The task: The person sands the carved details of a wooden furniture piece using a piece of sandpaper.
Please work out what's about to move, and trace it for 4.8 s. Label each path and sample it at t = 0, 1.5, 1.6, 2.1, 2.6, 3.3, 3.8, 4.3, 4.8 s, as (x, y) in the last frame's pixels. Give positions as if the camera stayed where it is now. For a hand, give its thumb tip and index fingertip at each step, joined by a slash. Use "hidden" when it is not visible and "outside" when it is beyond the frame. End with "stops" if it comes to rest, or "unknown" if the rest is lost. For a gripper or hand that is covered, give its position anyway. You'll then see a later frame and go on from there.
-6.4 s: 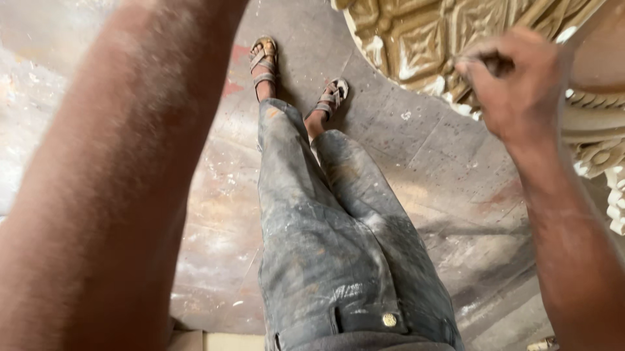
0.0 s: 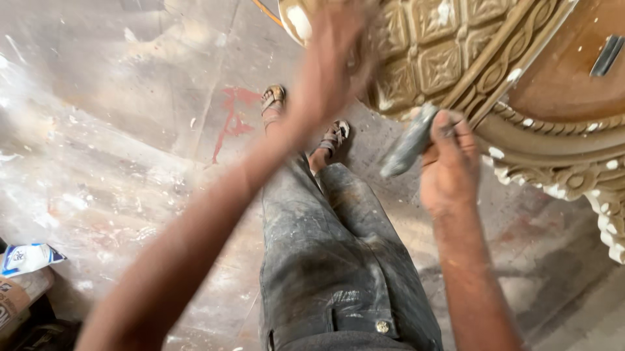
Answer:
folded dark gray sandpaper: (409, 142) (359, 70) hidden hidden hidden (354, 62) (355, 52) (355, 43) (356, 44)
left hand: (382, 86)/(376, 54) (366, 77)/(355, 68) (372, 84)/(361, 69) (372, 70)/(357, 55) (368, 56)/(354, 40) (359, 53)/(348, 58) (360, 60)/(360, 51) (359, 51)/(356, 53) (368, 48)/(358, 54)
right hand: (437, 121)/(433, 125) outside outside outside outside outside outside outside outside

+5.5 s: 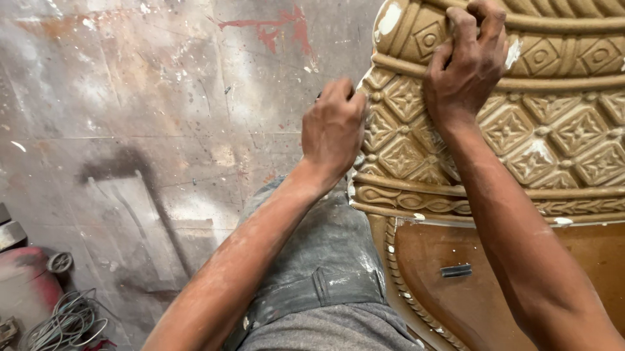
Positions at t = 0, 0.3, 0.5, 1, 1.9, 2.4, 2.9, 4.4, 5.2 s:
folded dark gray sandpaper: hidden hidden hidden (379, 97) hidden hidden (357, 97) hidden hidden
left hand: (364, 101)/(361, 103) (366, 107)/(369, 102) (367, 100)/(373, 98) (376, 104)/(375, 103) (373, 91)/(373, 97) (374, 107)/(375, 105) (366, 97)/(363, 100) (382, 91)/(375, 93) (383, 88)/(370, 94)
right hand: (460, 52)/(455, 24) (459, 53)/(455, 23) (458, 55)/(458, 24) (457, 54)/(454, 18) (458, 50)/(456, 13) (464, 44)/(471, 10) (462, 51)/(464, 18) (460, 47)/(475, 13) (461, 48)/(479, 7)

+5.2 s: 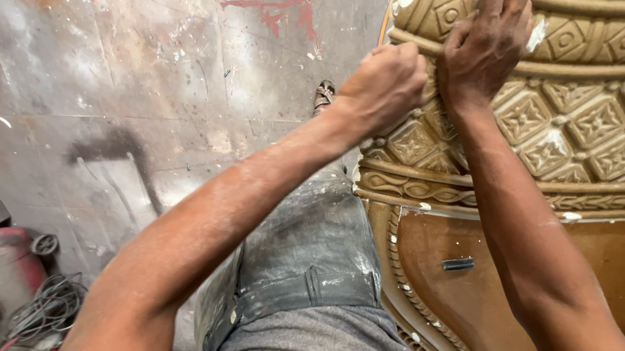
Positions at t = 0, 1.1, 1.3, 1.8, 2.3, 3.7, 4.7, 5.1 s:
folded dark gray sandpaper: hidden hidden hidden (390, 73) (376, 79) hidden hidden (331, 129)
left hand: (397, 64)/(383, 71) (377, 89)/(385, 85) (370, 82)/(379, 82) (384, 69)/(383, 70) (370, 80)/(370, 76) (305, 120)/(308, 113) (323, 125)/(324, 116) (327, 123)/(334, 109)
right hand: (480, 28)/outside (479, 29)/outside (481, 29)/outside (479, 27)/outside (478, 28)/outside (473, 27)/outside (484, 25)/outside (453, 36)/(452, 20)

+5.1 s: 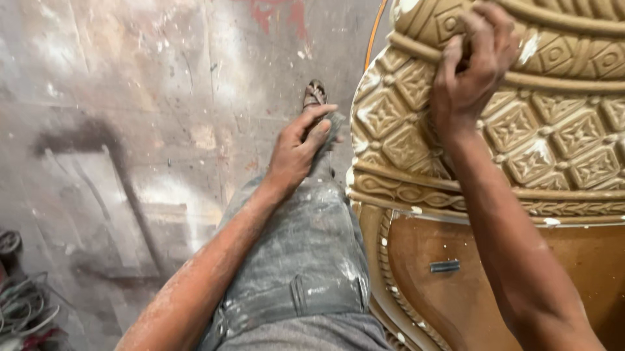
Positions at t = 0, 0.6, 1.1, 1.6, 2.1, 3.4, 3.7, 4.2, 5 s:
folded dark gray sandpaper: (329, 132) (419, 92) (385, 79) (383, 62) hidden (409, 116) (395, 101) (403, 121) (380, 147)
left hand: (326, 126)/(333, 112) (372, 118)/(378, 86) (374, 130)/(354, 87) (366, 132)/(355, 89) (372, 134)/(354, 90) (361, 126)/(358, 83) (360, 123)/(354, 85) (365, 127)/(359, 89) (373, 125)/(367, 114)
right hand: (453, 45)/(452, 30) (408, 89)/(431, 59) (384, 84)/(388, 72) (372, 64)/(369, 56) (373, 79)/(370, 62) (402, 120)/(404, 110) (391, 115)/(395, 109) (402, 124)/(403, 115) (389, 142)/(385, 128)

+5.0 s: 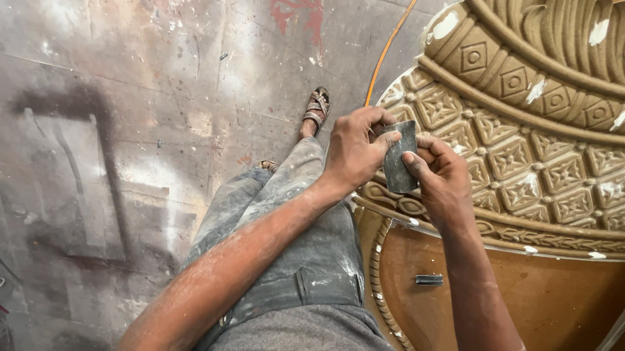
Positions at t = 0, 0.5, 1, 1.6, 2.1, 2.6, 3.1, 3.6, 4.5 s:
folded dark gray sandpaper: (399, 156) (423, 111) (445, 139) (418, 169) (434, 136) (424, 112) (424, 113) (424, 124) (444, 112)
left hand: (397, 134)/(393, 124) (408, 127)/(412, 130) (425, 132)/(423, 143) (402, 167)/(403, 163) (395, 115)/(409, 84) (396, 120)/(393, 80) (382, 119)/(391, 76) (392, 121)/(389, 79) (393, 122)/(390, 79)
right hand: (408, 152)/(406, 139) (413, 144)/(422, 128) (450, 138)/(448, 118) (411, 184)/(414, 179) (428, 133)/(437, 125) (425, 120)/(430, 109) (429, 119)/(433, 106) (424, 112)/(427, 113) (436, 119)/(441, 121)

